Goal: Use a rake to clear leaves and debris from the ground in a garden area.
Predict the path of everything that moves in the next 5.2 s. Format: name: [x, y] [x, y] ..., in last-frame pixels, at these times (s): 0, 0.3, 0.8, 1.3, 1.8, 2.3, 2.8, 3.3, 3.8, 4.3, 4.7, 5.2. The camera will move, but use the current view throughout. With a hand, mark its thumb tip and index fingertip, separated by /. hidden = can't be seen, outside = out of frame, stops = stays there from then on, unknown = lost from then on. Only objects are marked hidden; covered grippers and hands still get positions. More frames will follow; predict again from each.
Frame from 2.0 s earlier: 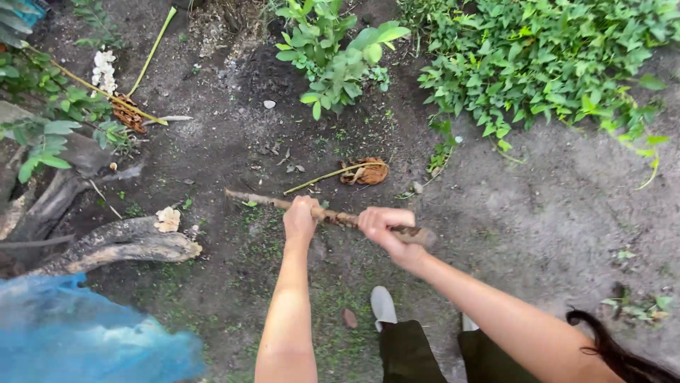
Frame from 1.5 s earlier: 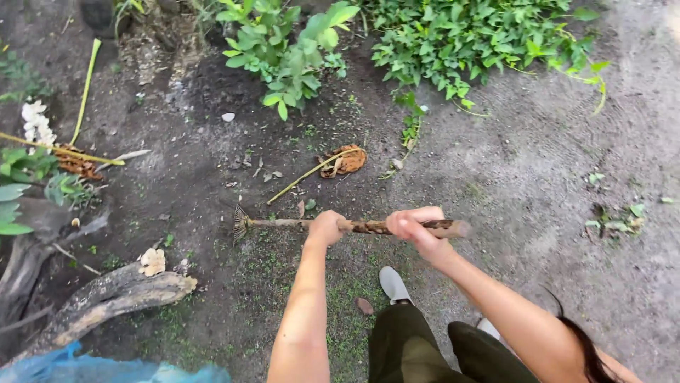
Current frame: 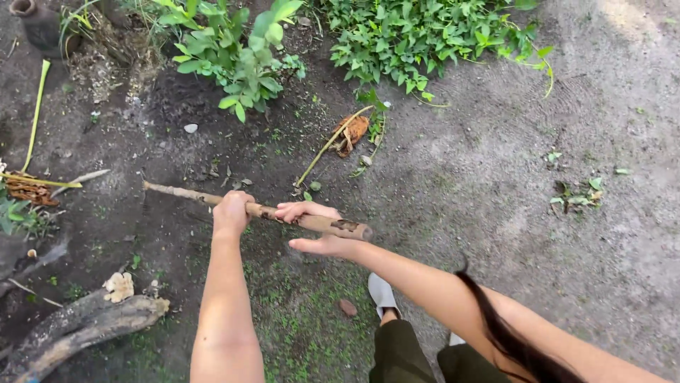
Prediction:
wooden-handled rake: [253, 209] [263, 204] [343, 166] [365, 134] [322, 163] [346, 115] [429, 137] [471, 156] [552, 194] [556, 152] [488, 151] [490, 165]
small pinkish-brown leaf: [309, 196] [309, 196] [309, 196] [309, 196] [309, 196] [309, 196] [309, 196] [309, 196] [397, 191] [439, 181] [439, 181] [479, 174]
left hand: [250, 211]/[254, 207] [267, 198]/[266, 198] [335, 176]/[336, 173] [349, 146]/[352, 143] [318, 172]/[316, 165] [337, 120]/[342, 123] [407, 139]/[408, 142] [428, 154]/[431, 157] [506, 197]/[509, 196] [510, 161]/[516, 156] [466, 155]/[471, 148] [437, 175]/[441, 171]
right hand: [292, 244]/[288, 223] [262, 215]/[268, 215] [361, 165]/[360, 171] [425, 110]/[428, 129] [349, 159]/[348, 167] [406, 109]/[409, 126] [509, 143]/[514, 162] [581, 164]/[583, 169] [673, 212]/[669, 219] outside/[677, 163] [490, 152]/[492, 143] [528, 148]/[535, 163]

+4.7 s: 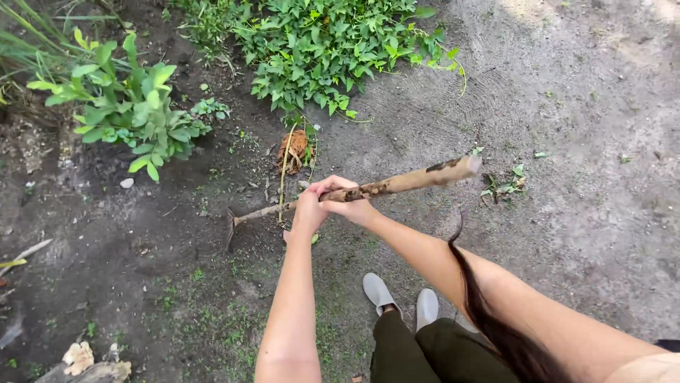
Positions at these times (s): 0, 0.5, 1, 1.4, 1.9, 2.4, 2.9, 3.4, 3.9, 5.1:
wooden-handled rake: [335, 197] [353, 203] [543, 156] [448, 136] [468, 112] [434, 78] [582, 83] [672, 64] [511, 165] [653, 116]
dried brown leaf with long stalk: [292, 151] [292, 151] [356, 113] [319, 123] [319, 123] [319, 123] [378, 110] [494, 61] [467, 66] [467, 66]
small pinkish-brown leaf: [287, 235] [338, 215] [375, 200] stops
left hand: [328, 199]/[332, 191] [327, 213]/[330, 209] [506, 166]/[511, 164] [409, 146]/[411, 146] [439, 125]/[443, 125] [410, 93]/[410, 95] [542, 98]/[545, 98] [617, 80]/[615, 84] [468, 178]/[468, 178] [587, 132]/[582, 134]
right hand: [321, 205]/[322, 196] [350, 196]/[361, 207] [660, 127]/[659, 156] [522, 104]/[521, 123] [533, 78]/[530, 92] [501, 43]/[499, 58] outside outside [586, 140]/[595, 148] outside

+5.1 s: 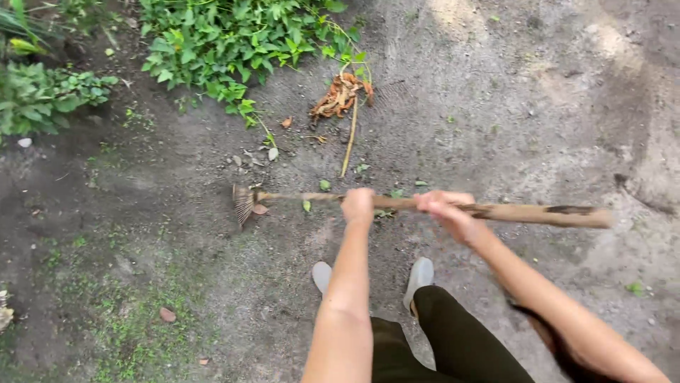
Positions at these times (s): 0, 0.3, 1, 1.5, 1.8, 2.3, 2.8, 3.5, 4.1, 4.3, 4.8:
wooden-handled rake: [391, 203] [501, 170] [457, 178] [667, 165] [642, 172] outside [603, 100] [469, 90] [443, 69] [409, 78] [406, 82]
small pinkish-brown leaf: [259, 210] [317, 197] [382, 141] stops
left hand: [370, 196]/[369, 196] [482, 170]/[486, 170] [423, 189]/[431, 181] [591, 159]/[603, 157] [563, 176]/[571, 170] [614, 175]/[614, 168] [550, 106]/[551, 105] [441, 101]/[443, 99] [413, 74]/[415, 75] [391, 84]/[390, 87] [384, 97]/[390, 86]
right hand: [431, 204]/[432, 215] [626, 167]/[635, 194] [528, 164]/[537, 183] outside outside outside outside [545, 68]/[541, 88] [496, 53]/[496, 64] [432, 73]/[441, 70] [421, 64]/[421, 71]

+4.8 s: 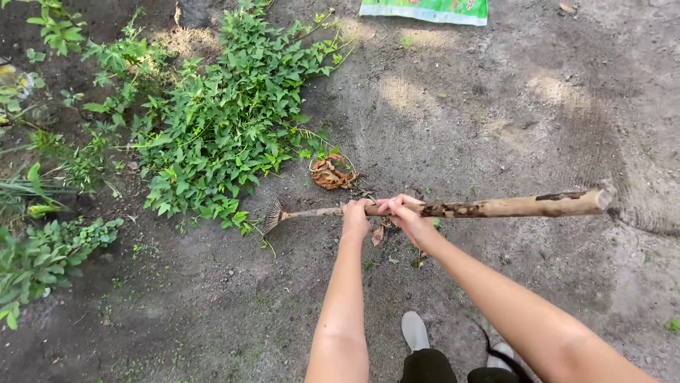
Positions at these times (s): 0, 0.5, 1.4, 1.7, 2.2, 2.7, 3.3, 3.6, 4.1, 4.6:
wooden-handled rake: [382, 210] [504, 190] [562, 199] [641, 142] [574, 133] [489, 167] [574, 88] [550, 128] outside [619, 71]
dried brown leaf with long stalk: [333, 172] [355, 171] [431, 132] stops
clump of green leaves and debris: outside outside outside [511, 219] [430, 208] [430, 208] [430, 208] [430, 208] [475, 186] [493, 138]
left hand: [366, 218]/[370, 207] [477, 185]/[478, 189] [522, 216]/[523, 206] [601, 155]/[605, 153] [530, 149]/[532, 148] [458, 179]/[460, 181] [538, 118]/[539, 113] [510, 165]/[510, 158] [624, 102]/[625, 97] [563, 105]/[566, 101]
right hand: [391, 203]/[393, 209] [539, 174]/[538, 193] [615, 161]/[626, 176] outside [657, 79]/[664, 103] [531, 139]/[544, 148] [663, 27]/[670, 46] [622, 66]/[635, 79] outside outside

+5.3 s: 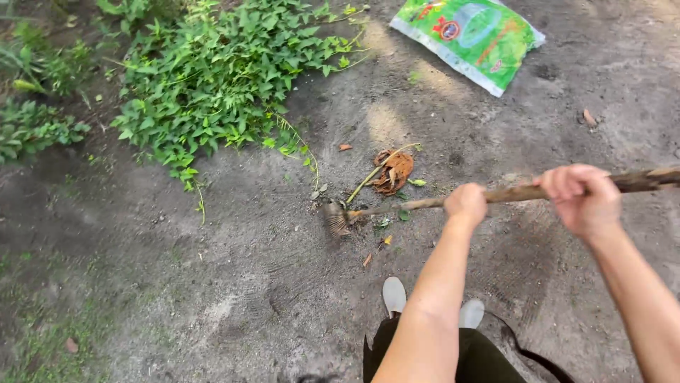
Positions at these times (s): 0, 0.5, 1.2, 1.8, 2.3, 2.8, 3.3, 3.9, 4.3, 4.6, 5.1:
wooden-handled rake: [494, 196] [502, 166] outside [538, 234] outside outside outside [521, 128] [634, 145] outside [605, 111]
clump of green leaves and debris: [367, 216] [419, 194] [442, 204] [454, 172] stops
left hand: [480, 199]/[484, 196] [469, 170]/[469, 172] [638, 170]/[639, 174] [485, 236]/[490, 234] [673, 165]/[676, 165] [648, 170]/[644, 172] [629, 162]/[625, 164] [489, 132]/[489, 133] [590, 146]/[594, 145] outside [561, 119]/[561, 113]
right hand: [577, 169]/[586, 196] [581, 139]/[578, 154] outside [612, 215]/[624, 225] outside outside outside [574, 116]/[575, 123] outside outside [657, 95]/[659, 104]

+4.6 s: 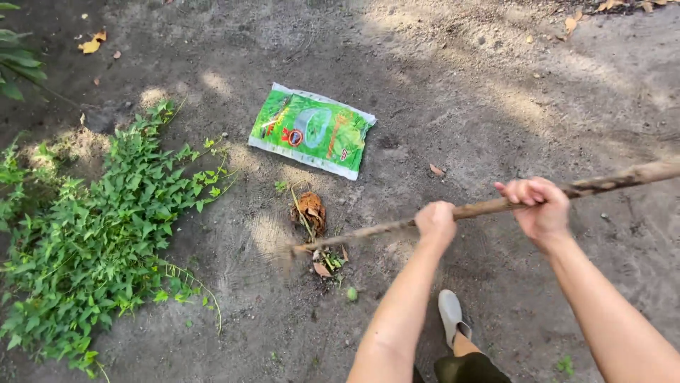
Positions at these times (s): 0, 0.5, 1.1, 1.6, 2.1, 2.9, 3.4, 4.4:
wooden-handled rake: [473, 210] [370, 210] [373, 214] [573, 194] [446, 269] [504, 256] [392, 303] [476, 264]
dried brown leaf with long stalk: [309, 214] [309, 214] [309, 214] [416, 184] [381, 194] stops
left hand: [445, 214]/[450, 213] [354, 216]/[352, 210] [351, 221]/[352, 217] [529, 197]/[534, 199] [424, 275]/[422, 270] [474, 256]/[482, 254] [372, 296]/[376, 297] [443, 274]/[447, 277]
right hand: [527, 182]/[534, 200] [381, 201]/[387, 206] [375, 204]/[383, 211] [631, 177]/[632, 189] [498, 239]/[505, 260] [582, 237]/[595, 259] [400, 299]/[409, 315] [500, 247]/[510, 250]

